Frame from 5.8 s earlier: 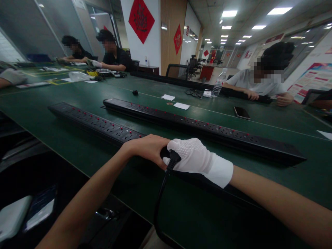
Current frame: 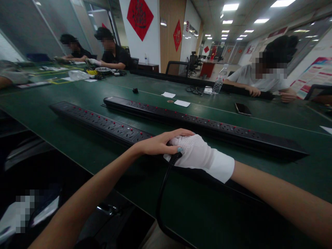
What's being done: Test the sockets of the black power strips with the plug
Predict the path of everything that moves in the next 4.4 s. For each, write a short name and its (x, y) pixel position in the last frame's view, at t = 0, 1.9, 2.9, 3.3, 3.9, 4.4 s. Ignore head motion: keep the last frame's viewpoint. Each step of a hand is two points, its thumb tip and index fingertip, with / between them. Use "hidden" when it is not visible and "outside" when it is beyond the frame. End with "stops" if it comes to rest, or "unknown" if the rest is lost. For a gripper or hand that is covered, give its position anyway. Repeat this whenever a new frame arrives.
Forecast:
black plug with cord: hidden (177, 155) (176, 155) (173, 150) (166, 141) (166, 142)
long black power strip: (166, 152) (166, 152) (166, 152) (167, 149) (153, 145) (153, 144)
left hand: (182, 152)/(196, 134) (181, 149)/(195, 134) (181, 150)/(196, 135) (183, 140)/(187, 139) (159, 136)/(157, 143) (156, 137)/(161, 141)

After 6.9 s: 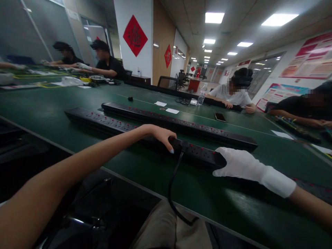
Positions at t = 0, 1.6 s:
left hand: (173, 152)/(176, 143) (175, 144)/(193, 146)
right hand: (215, 170)/(215, 152) (181, 148)/(182, 146)

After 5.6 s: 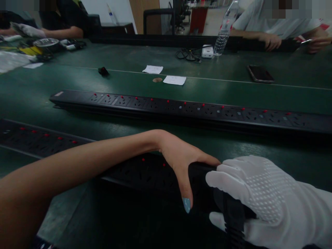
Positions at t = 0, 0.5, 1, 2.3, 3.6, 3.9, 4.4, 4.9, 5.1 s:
black plug with cord: hidden hidden hidden (232, 207) (253, 177) (216, 180) (200, 201) (197, 196) (199, 195)
long black power strip: (202, 188) (203, 187) (202, 188) (202, 186) (208, 191) (185, 186) (176, 184) (180, 179) (178, 181)
left hand: (191, 210)/(227, 180) (190, 200)/(234, 177) (189, 202)/(233, 176) (193, 202)/(233, 175) (188, 207)/(230, 172) (165, 200)/(207, 178) (157, 195)/(200, 188) (166, 195)/(217, 180) (162, 196)/(200, 195)

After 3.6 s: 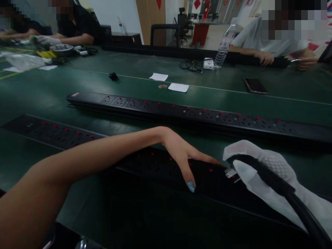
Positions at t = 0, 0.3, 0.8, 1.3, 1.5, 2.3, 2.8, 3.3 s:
black plug with cord: (243, 165) (214, 169) (201, 188) (199, 182) (200, 182) (201, 187) (200, 185) (199, 185)
long black power strip: (207, 180) (189, 176) (181, 174) (184, 171) stops
left hand: (192, 189)/(226, 167) (173, 184)/(206, 172) (165, 181)/(201, 179) (173, 181)/(215, 173) (170, 183)/(201, 185) (173, 181)/(207, 180) (174, 181)/(204, 181) (175, 180)/(208, 174)
right hand: (235, 158)/(226, 165) (204, 167)/(206, 168) (187, 184)/(192, 169) (185, 184)/(189, 169) (186, 182)/(188, 165) (185, 182)/(188, 165) (181, 182)/(192, 171) (179, 181)/(191, 169)

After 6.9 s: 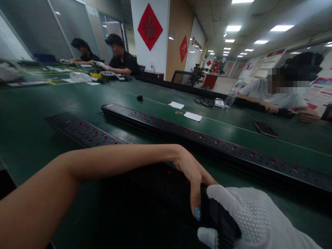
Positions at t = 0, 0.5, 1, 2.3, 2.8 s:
black plug with cord: hidden hidden (207, 178) (194, 191) (190, 182)
long black power strip: (204, 205) (211, 209) (177, 197) (171, 190) (203, 209)
left hand: (195, 212)/(230, 221) (197, 215)/(231, 215) (151, 207)/(190, 180) (168, 217)/(168, 166) (170, 207)/(166, 167)

